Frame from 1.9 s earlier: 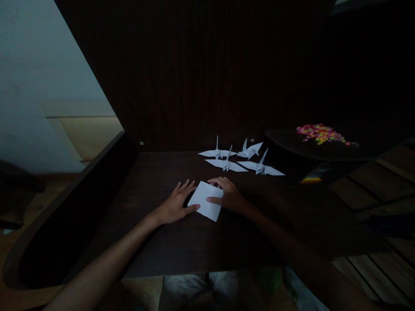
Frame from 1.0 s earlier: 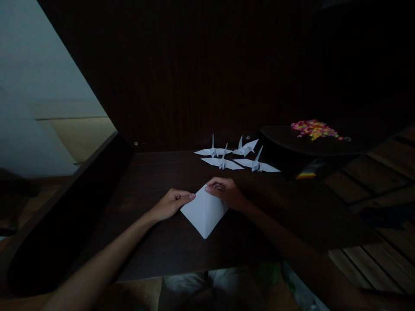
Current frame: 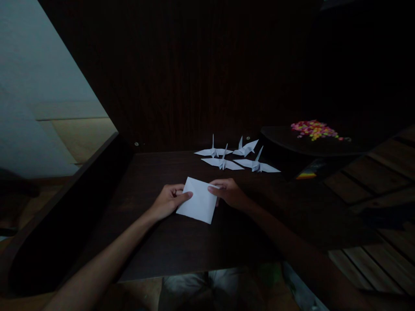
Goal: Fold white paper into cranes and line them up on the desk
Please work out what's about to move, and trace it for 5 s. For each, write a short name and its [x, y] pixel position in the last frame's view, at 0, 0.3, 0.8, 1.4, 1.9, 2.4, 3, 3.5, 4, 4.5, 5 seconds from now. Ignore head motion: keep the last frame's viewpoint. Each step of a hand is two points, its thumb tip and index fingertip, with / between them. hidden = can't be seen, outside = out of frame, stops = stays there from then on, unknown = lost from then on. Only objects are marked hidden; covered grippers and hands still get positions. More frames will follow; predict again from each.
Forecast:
white folded paper square: [198, 200] [198, 198] [196, 203] [196, 195] [197, 191] [199, 193] [199, 195] [197, 192] [195, 193] [200, 199] [206, 204]
left hand: [195, 194]/[196, 192] [196, 192]/[197, 191] [195, 193]/[195, 193] [198, 194]/[194, 189] [192, 208]/[193, 178] [196, 203]/[193, 187] [201, 212]/[200, 197] [194, 212]/[198, 195] [197, 213]/[200, 197] [193, 213]/[201, 208] [188, 212]/[206, 211]
right hand: [207, 190]/[207, 193] [209, 184]/[209, 193] [206, 188]/[206, 195] [207, 187]/[207, 185] [211, 183]/[211, 177] [208, 190]/[208, 183] [217, 191]/[207, 191] [212, 198]/[208, 197] [211, 195]/[209, 198] [210, 202]/[212, 203] [211, 195]/[204, 182]

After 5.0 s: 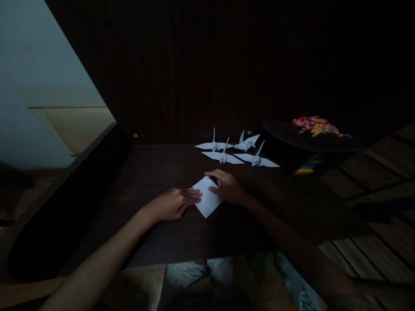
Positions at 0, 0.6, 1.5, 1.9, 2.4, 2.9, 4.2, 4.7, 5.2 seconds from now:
left hand: [187, 204]/[206, 204] [195, 195]/[198, 186] [191, 189]/[193, 189] [195, 200]/[194, 191] [187, 195]/[200, 187] [191, 191]/[197, 180] [194, 189]/[198, 183] [195, 190]/[199, 178] [195, 190]/[199, 179]
right hand: [211, 188]/[204, 175] [212, 189]/[205, 190] [204, 200]/[201, 190] [204, 199]/[200, 188] [206, 195]/[197, 189] [207, 196]/[199, 189] [205, 198]/[198, 191] [204, 199]/[197, 193] [205, 196]/[197, 189]

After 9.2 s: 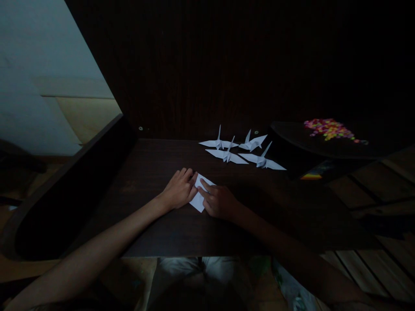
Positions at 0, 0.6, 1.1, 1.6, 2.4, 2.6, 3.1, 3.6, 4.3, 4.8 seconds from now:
left hand: [197, 187]/[198, 174] [197, 187]/[199, 176] [198, 188]/[200, 178] [197, 187]/[201, 177] [200, 193]/[201, 176] [197, 188]/[199, 178] [189, 189]/[194, 188] [194, 198]/[198, 193] [201, 197]/[203, 183] [202, 202]/[206, 180]
right hand: [205, 200]/[197, 188] [205, 201]/[198, 188] [205, 201]/[197, 188] [206, 204]/[198, 186] [216, 214]/[208, 201] [212, 210]/[209, 200] [210, 197]/[213, 185] [206, 183]/[199, 178] [223, 191]/[208, 179] [223, 187]/[209, 181]

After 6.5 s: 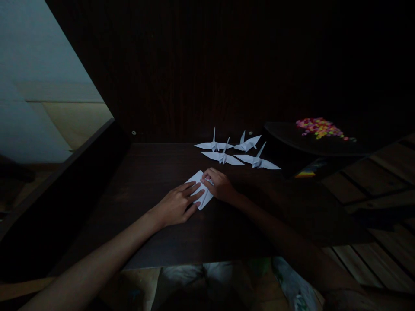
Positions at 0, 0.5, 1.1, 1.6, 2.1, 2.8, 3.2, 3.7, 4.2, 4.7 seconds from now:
right hand: [203, 180]/[203, 181] [205, 179]/[202, 179] [206, 181]/[201, 180] [206, 179]/[201, 179] [206, 180]/[201, 179] [205, 179]/[201, 179] [206, 188]/[205, 186] [205, 195]/[205, 187] [205, 198]/[205, 188] [205, 200]/[202, 186]

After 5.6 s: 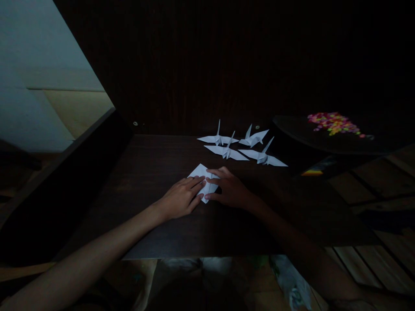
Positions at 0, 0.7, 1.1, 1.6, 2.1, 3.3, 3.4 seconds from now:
white folded paper square: [204, 183] [204, 183] [195, 185] [192, 196] [192, 196] [188, 195] [188, 195]
left hand: [202, 197]/[207, 184] [202, 197]/[207, 184] [203, 196]/[203, 184] [199, 194]/[198, 189] [199, 194]/[204, 187] [199, 196]/[208, 190] [199, 196]/[208, 189]
right hand: [206, 198]/[204, 182] [206, 199]/[203, 182] [210, 198]/[210, 194] stops

